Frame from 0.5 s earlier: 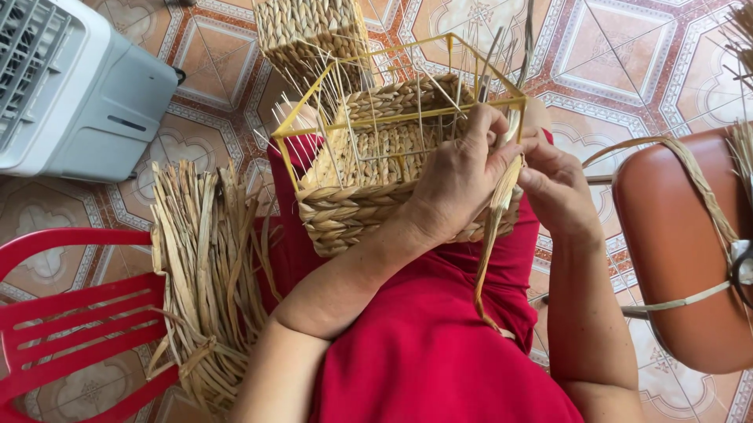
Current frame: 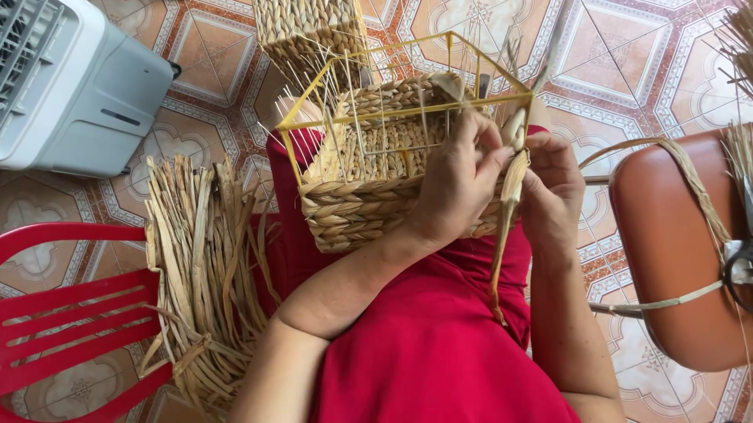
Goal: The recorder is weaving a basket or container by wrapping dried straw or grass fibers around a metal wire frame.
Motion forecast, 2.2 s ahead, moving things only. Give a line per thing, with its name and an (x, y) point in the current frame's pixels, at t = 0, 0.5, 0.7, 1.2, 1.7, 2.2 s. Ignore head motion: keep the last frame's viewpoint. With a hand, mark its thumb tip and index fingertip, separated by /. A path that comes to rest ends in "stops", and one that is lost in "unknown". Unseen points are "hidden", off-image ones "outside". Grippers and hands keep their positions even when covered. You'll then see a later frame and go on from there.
woven basket with yellow wire frame: (398, 155) (403, 155) (408, 154) (416, 153) (405, 160) (410, 150)
long pale straw strand: (532, 92) (515, 140) (514, 134) (443, 204) (355, 284) (401, 259)
left hand: (507, 149)/(491, 137) (519, 163)/(506, 142) (500, 173)/(493, 160) (412, 224)/(429, 231) (354, 282)/(348, 305) (475, 166)/(493, 173)
right hand: (519, 170)/(526, 144) (521, 174)/(537, 147) (523, 173)/(542, 150) (542, 178)/(549, 155) (527, 178)/(513, 140) (522, 152)/(523, 137)

